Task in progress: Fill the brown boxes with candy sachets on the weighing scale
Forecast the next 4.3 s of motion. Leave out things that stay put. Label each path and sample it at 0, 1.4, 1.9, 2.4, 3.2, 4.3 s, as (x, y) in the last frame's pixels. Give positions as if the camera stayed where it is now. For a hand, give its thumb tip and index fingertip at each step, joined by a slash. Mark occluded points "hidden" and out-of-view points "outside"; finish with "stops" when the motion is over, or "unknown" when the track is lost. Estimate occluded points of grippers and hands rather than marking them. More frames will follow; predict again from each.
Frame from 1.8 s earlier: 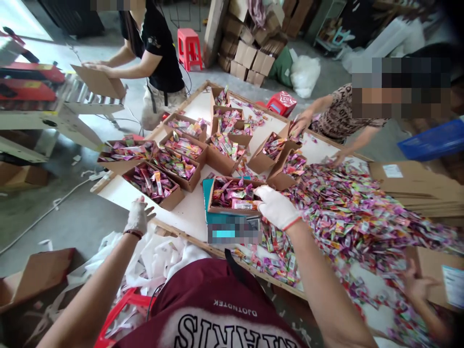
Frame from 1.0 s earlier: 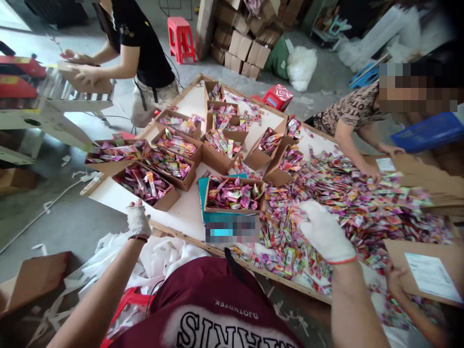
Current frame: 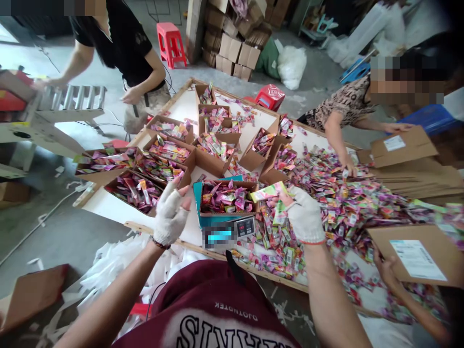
brown box of candy sachets: (228, 199) (163, 219) (150, 194) (151, 193) (153, 189) (145, 183)
brown box of candy sachets: (138, 191) (162, 162) (158, 161) stops
brown box of candy sachets: (280, 164) (280, 164) (280, 164) (279, 162) (225, 194) (218, 192)
left hand: (187, 199)/(189, 188) (142, 170)/(149, 178) unknown
right hand: (281, 193)/(278, 192) (171, 240)/(172, 240) (178, 196)/(178, 188) (270, 166)/(274, 167) (243, 210)/(239, 213) (231, 193)/(232, 177)

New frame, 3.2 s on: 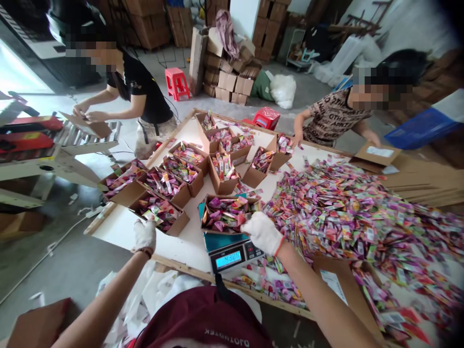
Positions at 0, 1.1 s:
brown box of candy sachets: (229, 215) (220, 214)
left hand: (152, 217)/(145, 217) (173, 220)/(171, 212)
right hand: (249, 230)/(245, 234) (234, 214)/(235, 198)

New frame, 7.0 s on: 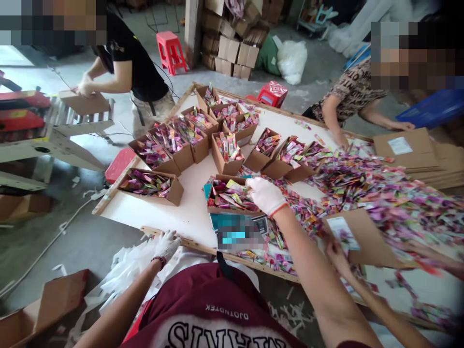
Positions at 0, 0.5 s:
left hand: (179, 239)/(175, 233) (180, 228)/(179, 225)

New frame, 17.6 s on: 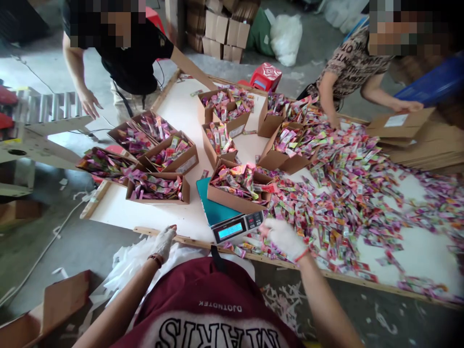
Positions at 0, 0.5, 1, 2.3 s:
brown box of candy sachets: (157, 189) (157, 187) (165, 166) (160, 163)
brown box of candy sachets: (239, 189) (239, 189) (239, 189) (214, 196)
left hand: (177, 226)/(177, 226) (164, 191)/(167, 193) (169, 167)/(177, 171) (195, 184)/(197, 188)
right hand: (261, 228)/(262, 237) (264, 249)/(266, 251) (295, 221)/(296, 213) unknown

